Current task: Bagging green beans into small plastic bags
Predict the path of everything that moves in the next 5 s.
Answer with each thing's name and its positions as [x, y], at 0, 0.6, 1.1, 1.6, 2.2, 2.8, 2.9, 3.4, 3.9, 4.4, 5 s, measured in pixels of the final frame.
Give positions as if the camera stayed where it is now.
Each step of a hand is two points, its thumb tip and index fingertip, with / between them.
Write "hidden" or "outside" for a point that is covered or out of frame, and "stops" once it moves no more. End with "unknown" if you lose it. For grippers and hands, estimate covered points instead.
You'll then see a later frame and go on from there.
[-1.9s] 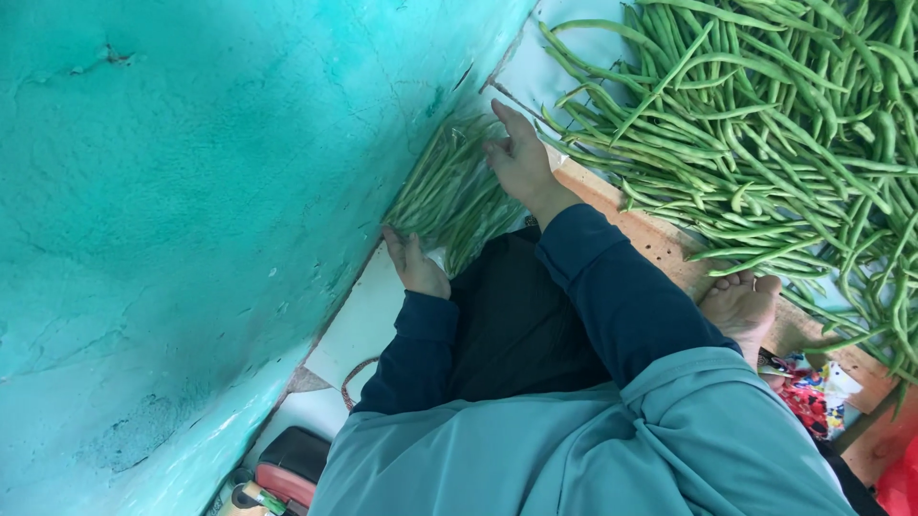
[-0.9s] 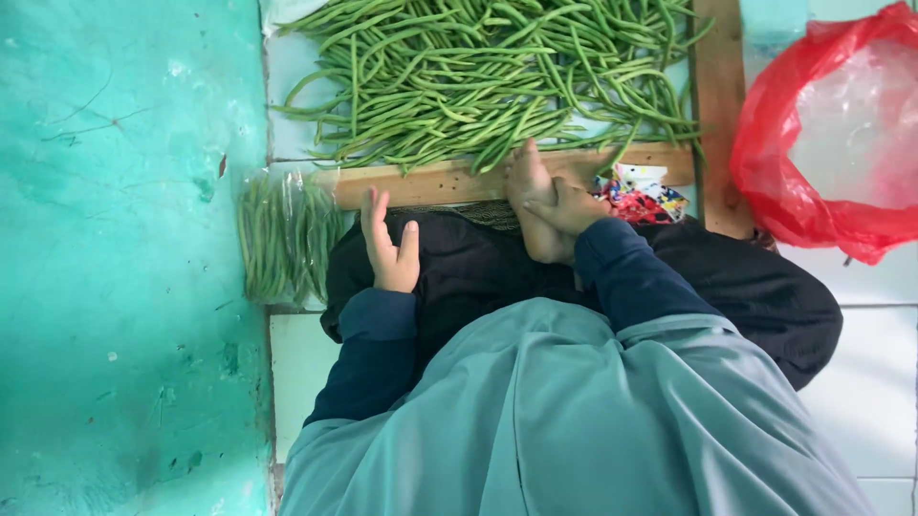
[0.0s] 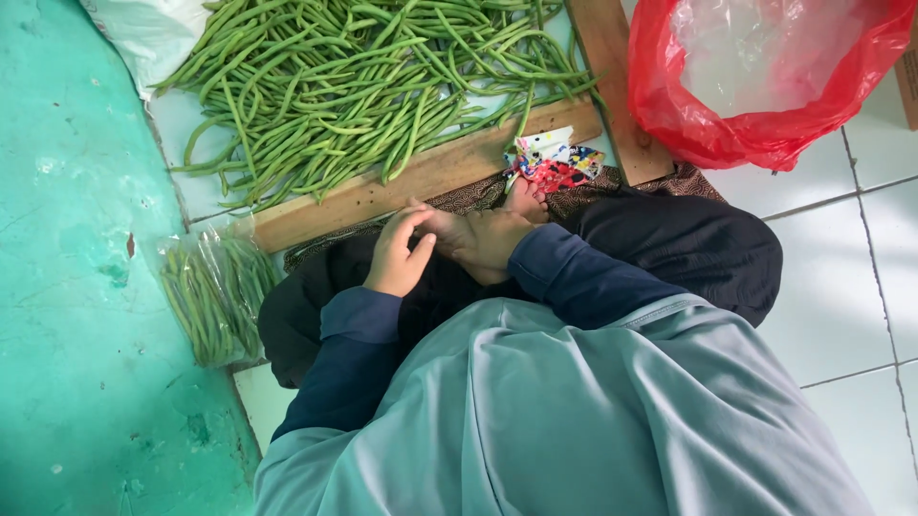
small clear plastic bag: hidden hidden hidden hidden hidden hidden hidden [726, 46] [728, 20] [529, 138] [489, 214]
left hand: [433, 234]/[432, 211] [540, 192]/[545, 171] [532, 196]/[537, 178] [505, 166]/[503, 139] [534, 156]/[532, 121] [658, 152]/[677, 123] [660, 146]/[686, 113] [654, 147]/[676, 114] [645, 125]/[659, 94] [532, 128]/[511, 82] [453, 191]/[459, 180]
right hand: [452, 253]/[474, 228] [544, 175]/[538, 152] [538, 201]/[537, 199] [514, 153]/[517, 148] [533, 142]/[538, 131] [713, 77]/[751, 51] [715, 83]/[743, 59] [740, 47]/[732, 46] [756, 6]/[759, 9] [574, 121]/[576, 122] [506, 212]/[505, 190]

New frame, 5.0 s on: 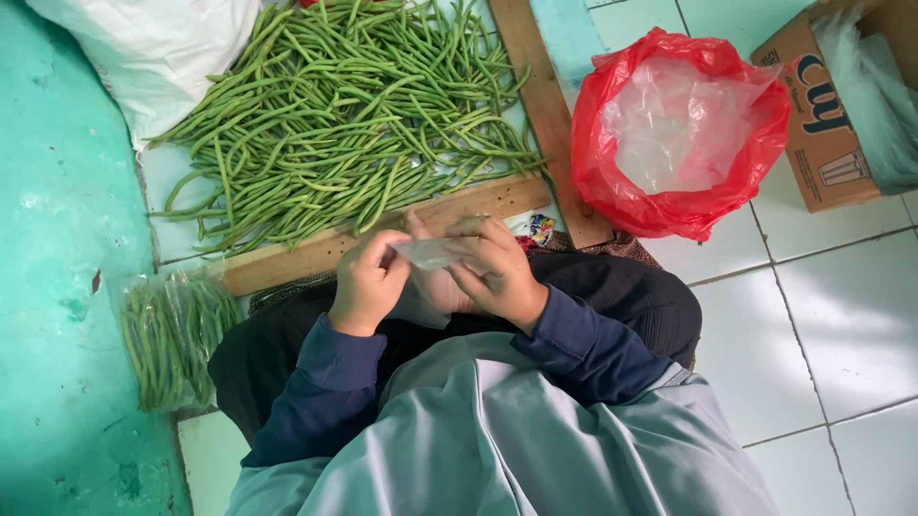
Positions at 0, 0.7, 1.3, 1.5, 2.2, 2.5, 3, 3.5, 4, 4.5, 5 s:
small clear plastic bag: [430, 265] [450, 238] [441, 241] [443, 240] [432, 244] [433, 242] [431, 245] [421, 286] [384, 312] [372, 290] [374, 294]
left hand: [401, 244]/[406, 234] [385, 269]/[386, 266] [371, 257]/[376, 259] [370, 257]/[374, 260] [363, 253]/[368, 267] [368, 256]/[372, 263] [368, 260]/[371, 268] [393, 292]/[394, 278] [408, 336]/[402, 341] [400, 314]/[386, 311] [386, 304]/[392, 313]
right hand: [443, 264]/[442, 243] [526, 192]/[529, 193] [512, 196]/[518, 190] [518, 191]/[521, 196] [509, 198]/[519, 199] [509, 200]/[517, 202] [504, 204]/[509, 214] [442, 285]/[450, 283] [409, 339]/[418, 332] [395, 343]/[406, 340] [397, 327]/[406, 296]

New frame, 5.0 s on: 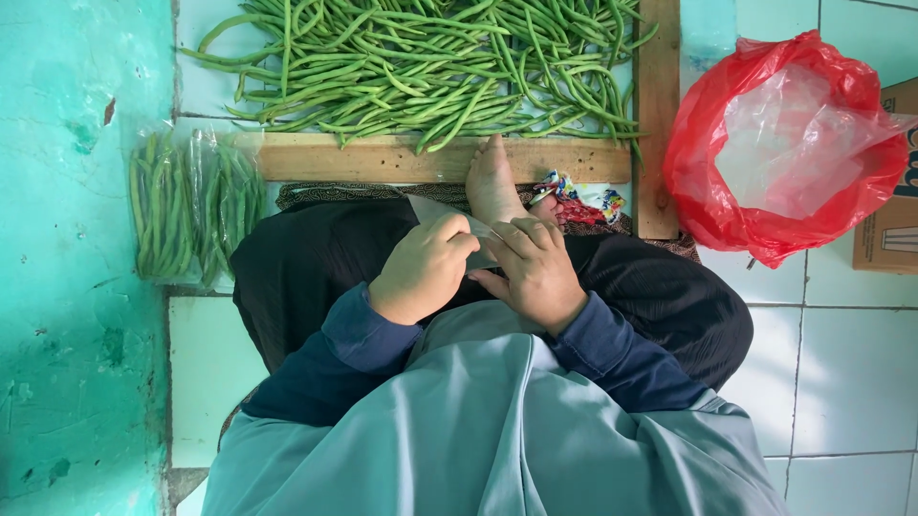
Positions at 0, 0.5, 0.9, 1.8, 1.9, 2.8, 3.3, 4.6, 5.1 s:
small clear plastic bag: [453, 226] [431, 212] [407, 183] [465, 86] [455, 81] [400, 79] [389, 80] [475, 204] [474, 201]
slender green bean: hidden hidden hidden [643, 28] [649, 31] [627, 75] stops
curved green bean: [459, 120] [459, 120] [459, 120] [459, 120] [459, 120] [459, 120] [451, 119] [635, 257] [472, 205]
left hand: [462, 241]/[468, 253] [432, 222]/[436, 226] [385, 191]/[403, 179] [435, 103]/[453, 78] [422, 101]/[438, 77] [364, 111]/[367, 78] [360, 111]/[361, 74] [450, 203]/[482, 175] [437, 193]/[477, 165]
right hand: [469, 269]/[487, 239] [480, 173]/[483, 162] [453, 168]/[448, 160] [635, 82]/[639, 85] [645, 80]/[650, 81] [625, 138]/[624, 126] [451, 155]/[442, 147] [667, 329]/[712, 327] [585, 193]/[587, 174]

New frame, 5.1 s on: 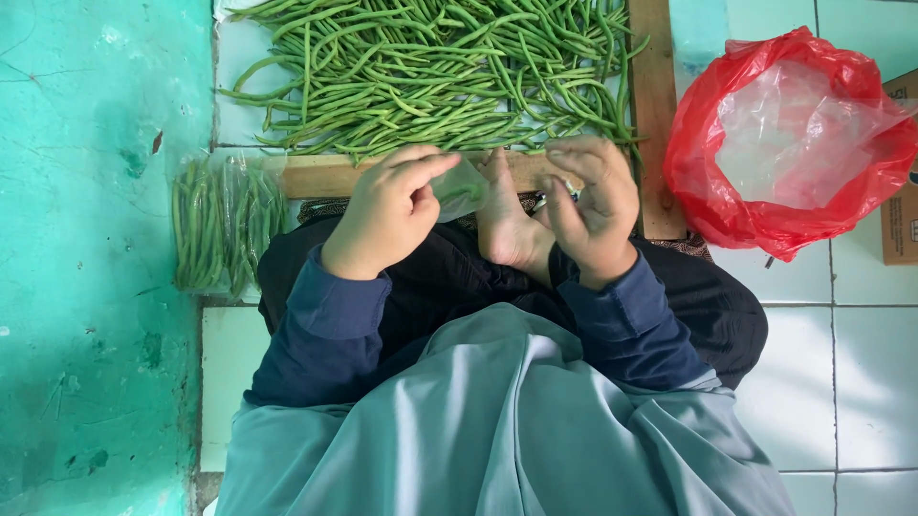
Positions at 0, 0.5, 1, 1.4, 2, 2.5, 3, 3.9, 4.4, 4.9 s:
small clear plastic bag: [458, 189] [394, 170] [387, 165] [424, 168] [464, 169] [459, 179] [416, 175] [384, 143] [441, 178] [454, 197]
curved green bean: [456, 193] [386, 126] [359, 74] [397, 91] [460, 167] hidden hidden hidden hidden hidden
long green bean: hidden hidden hidden hidden [587, 169] [454, 163] hidden hidden hidden hidden
long green bean: hidden hidden hidden hidden hidden hidden hidden [488, 150] [556, 114] [560, 212]
left hand: [424, 184]/[457, 156] [366, 179]/[384, 143] [359, 178]/[377, 141] [398, 173]/[421, 136] [433, 178]/[462, 139] [435, 177]/[458, 143] [379, 162]/[394, 162] [351, 153]/[371, 129] [413, 176]/[436, 152] [428, 191]/[446, 172]
right hand: [551, 170]/[549, 152] [459, 180]/[460, 171] [459, 180]/[452, 166] [503, 111]/[494, 99] [642, 214]/[664, 205] [516, 155]/[520, 140] [515, 126]/[511, 117] [514, 146]/[510, 139] [599, 113]/[601, 102] [666, 246]/[668, 228]

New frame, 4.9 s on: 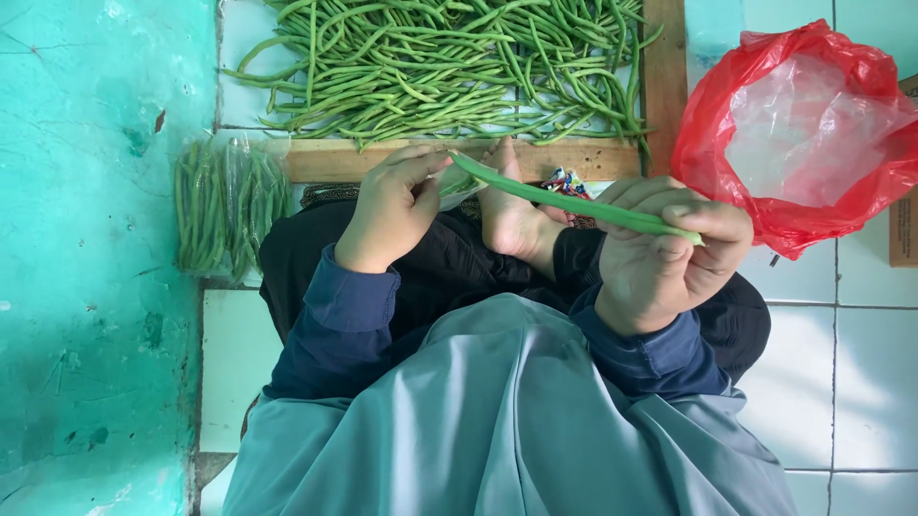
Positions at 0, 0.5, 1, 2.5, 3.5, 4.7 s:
small clear plastic bag: [458, 185] [452, 183] [451, 189] [395, 140] [431, 175] [437, 231]
long green bean: [567, 202] [573, 218] [470, 175] hidden hidden hidden
long green bean: hidden hidden hidden [557, 79] [567, 146] [431, 236]
left hand: [431, 179]/[450, 159] [420, 182]/[443, 157] [425, 184]/[451, 164] [367, 153]/[380, 121] [397, 178]/[416, 145] [418, 223]/[437, 196]
right hand: [675, 239]/[678, 220] [683, 244]/[682, 223] [515, 183]/[529, 166] [555, 141]/[555, 135] [670, 161]/[665, 159] [446, 230]/[444, 232]

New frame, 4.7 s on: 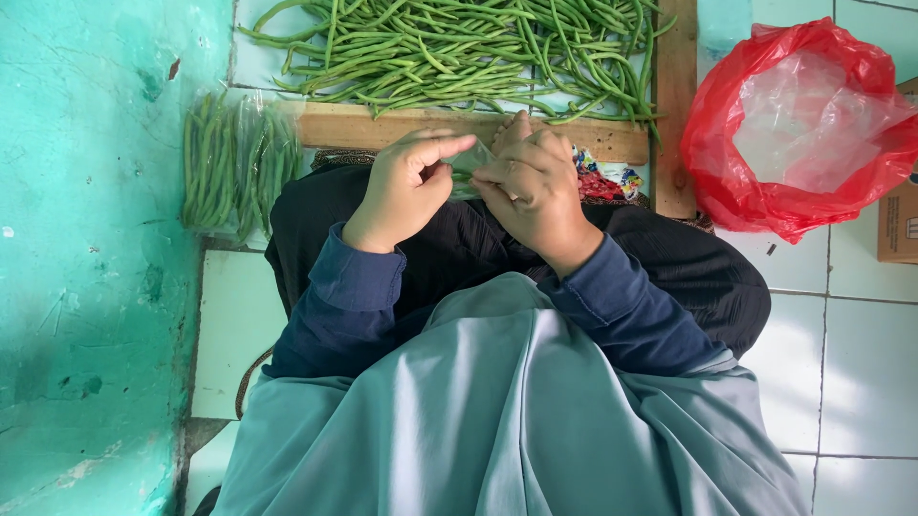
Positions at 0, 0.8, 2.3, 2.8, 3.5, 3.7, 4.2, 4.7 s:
small clear plastic bag: [468, 172] [473, 166] [475, 137] [481, 138] [468, 157] [462, 158] stops
thin green bean: hidden hidden [554, 34] [567, 120] [466, 164] hidden hidden hidden
left hand: [446, 167]/[469, 138] [458, 157]/[484, 133] [446, 141]/[474, 112] [453, 132]/[486, 97] [443, 158]/[476, 133] [439, 160]/[473, 133] [435, 157]/[462, 133] [436, 157]/[466, 131]
right hand: [479, 169]/[479, 169] [468, 183]/[471, 162] [590, 34]/[593, 30] [622, 120]/[637, 114] [478, 155]/[483, 149] [467, 166]/[470, 159] [460, 183]/[453, 157] [450, 175]/[456, 169]

